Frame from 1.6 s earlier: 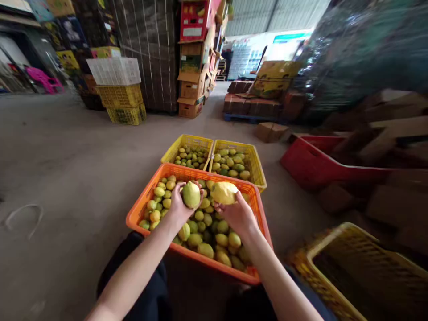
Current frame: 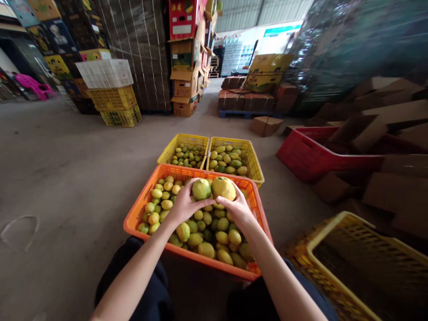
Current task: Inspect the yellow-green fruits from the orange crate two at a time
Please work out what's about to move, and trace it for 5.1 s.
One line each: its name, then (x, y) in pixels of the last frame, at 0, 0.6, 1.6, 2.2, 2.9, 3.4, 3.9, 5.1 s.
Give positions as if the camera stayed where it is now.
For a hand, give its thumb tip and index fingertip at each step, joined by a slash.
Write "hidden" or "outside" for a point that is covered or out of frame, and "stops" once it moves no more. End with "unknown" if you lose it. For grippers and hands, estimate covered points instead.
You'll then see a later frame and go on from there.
light green oval fruit: (201, 189) (204, 196) (206, 197) (198, 196) (201, 197) (198, 184) (204, 184) (200, 196)
large yellow fruit: (223, 189) (225, 195) (225, 196) (220, 203) (222, 201) (218, 191) (226, 186) (220, 200)
left hand: (213, 201)/(206, 182) (200, 198)/(214, 189) (200, 201)/(214, 196) (197, 183)/(205, 194) (196, 184)/(208, 199) (206, 189)/(197, 177) (211, 194)/(203, 175) (201, 181)/(202, 181)
right hand: (214, 197)/(220, 181) (212, 207)/(225, 184) (212, 205)/(223, 186) (221, 187)/(208, 197) (223, 188)/(214, 201) (212, 193)/(218, 183) (217, 194)/(228, 178) (217, 189)/(216, 189)

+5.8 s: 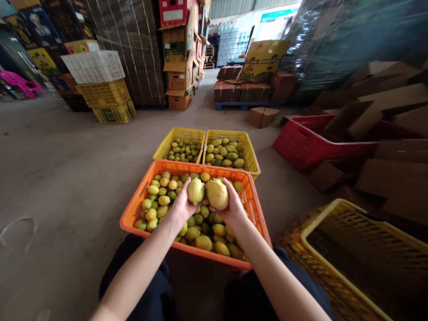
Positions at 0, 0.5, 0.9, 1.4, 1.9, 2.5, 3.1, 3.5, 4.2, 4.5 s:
light green oval fruit: (196, 190) (187, 187) (185, 188) (188, 189) (191, 191) (190, 186) (189, 186) (188, 191) stops
large yellow fruit: (217, 193) (223, 195) (222, 194) (219, 190) (217, 191) (213, 190) (211, 187) (207, 191) stops
left hand: (193, 176)/(198, 180) (182, 177)/(186, 176) (179, 178)/(183, 179) (184, 184)/(190, 181) (185, 185)/(193, 185) (193, 182)/(190, 178) (183, 177)/(191, 176) (184, 178)/(192, 183) (183, 176)/(191, 182) (183, 175)/(189, 181)
right hand: (221, 179)/(213, 184) (225, 185)/(218, 184) (227, 188)/(224, 185) (225, 183)/(215, 183) (223, 186)/(209, 188) (210, 186)/(215, 183) (203, 195)/(210, 178) (199, 203)/(204, 179) stops

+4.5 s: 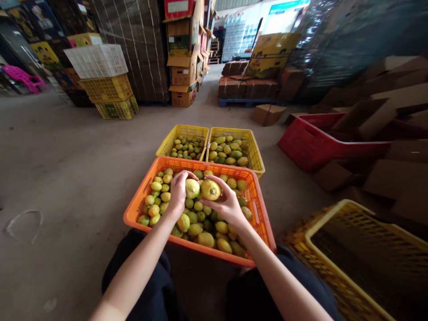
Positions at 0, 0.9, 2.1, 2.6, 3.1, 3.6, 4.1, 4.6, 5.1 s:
large yellow fruit: (211, 189) (225, 189) (223, 192) (222, 192) (218, 194) (221, 195) (223, 199) (218, 197) (219, 194)
right hand: (202, 201)/(207, 177) (230, 180)/(222, 178) (225, 184)/(223, 180) (228, 178)/(220, 179) (224, 181)/(214, 181) (224, 186)/(220, 184) (228, 187)/(222, 187) (225, 187)/(221, 189) (226, 184)/(219, 184)

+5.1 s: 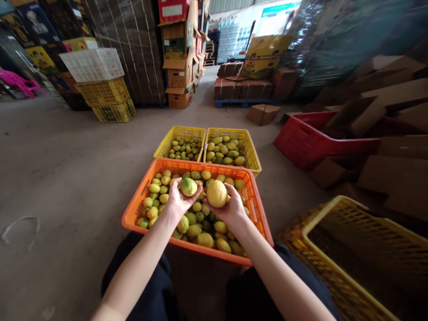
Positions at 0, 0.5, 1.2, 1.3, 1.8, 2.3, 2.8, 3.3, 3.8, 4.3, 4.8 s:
light green oval fruit: (189, 186) (191, 184) (192, 185) (192, 183) (192, 175) (192, 176) (205, 256) hidden hidden hidden hidden
large yellow fruit: (217, 193) (219, 188) (218, 188) (216, 187) (217, 180) (216, 180) (249, 176) (243, 188) (205, 254) hidden hidden
left hand: (184, 178)/(190, 177) (186, 179)/(202, 183) (186, 177)/(197, 182) (189, 175)/(190, 177) (199, 179)/(189, 168) (200, 181)/(191, 168) (221, 232)/(217, 236) (188, 193)/(185, 187) (182, 214)/(179, 204) (180, 215)/(175, 205) (184, 214)/(180, 205)
right hand: (223, 183)/(216, 184) (226, 182)/(211, 184) (224, 183)/(211, 186) (222, 180)/(212, 184) (210, 189)/(225, 173) (208, 189)/(221, 172) (242, 176)/(253, 169) (245, 180)/(246, 179) (193, 241)/(195, 247) (255, 180)/(246, 175) (223, 206)/(223, 204)

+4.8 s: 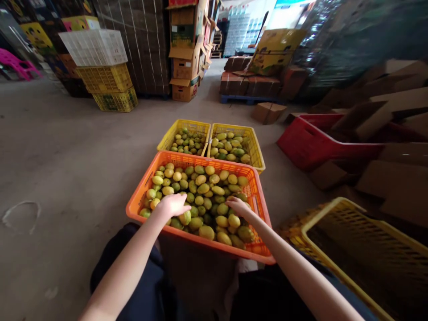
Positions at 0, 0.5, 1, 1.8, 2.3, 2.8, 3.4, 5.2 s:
ridged yellow-green fruit: (185, 217) (185, 217) (187, 217) (180, 214) (195, 191) (184, 179) (202, 191) (204, 191)
elongated green fruit: hidden hidden hidden (240, 191) (242, 189) (227, 184) (223, 196) (233, 195)
left hand: (191, 207)/(186, 198) (178, 199)/(174, 194) (196, 202)/(189, 196) (185, 234)/(189, 211) (205, 187)/(205, 196) (181, 165)/(189, 166) (201, 174)/(214, 185) (201, 182)/(207, 181)
right hand: (227, 202)/(227, 200) (220, 195)/(219, 189) (216, 202)/(213, 194) (234, 186)/(232, 184) (239, 182)/(240, 182) (225, 180)/(223, 173) (215, 197)/(218, 184) (236, 185)/(233, 180)

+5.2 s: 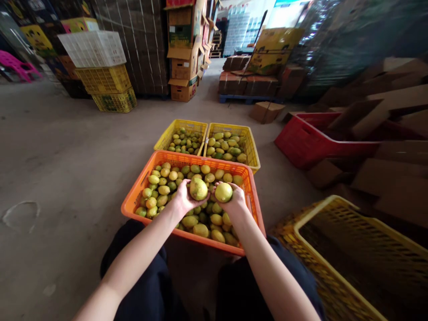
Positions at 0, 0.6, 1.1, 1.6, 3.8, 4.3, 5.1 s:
elongated green fruit: (223, 192) (224, 190) (229, 190) (225, 190) (215, 190) (216, 192) (216, 184)
left hand: (192, 180)/(199, 179) (193, 179)/(199, 178) (192, 180)/(199, 179) (194, 176)/(203, 175) (194, 170)/(203, 179) (196, 174)/(202, 182) (197, 177)/(202, 177)
right hand: (226, 182)/(224, 177) (233, 185)/(227, 177) (237, 185)/(235, 179) (226, 180)/(224, 176) (221, 175)/(212, 180) (219, 178)/(209, 182) (216, 175)/(212, 177)

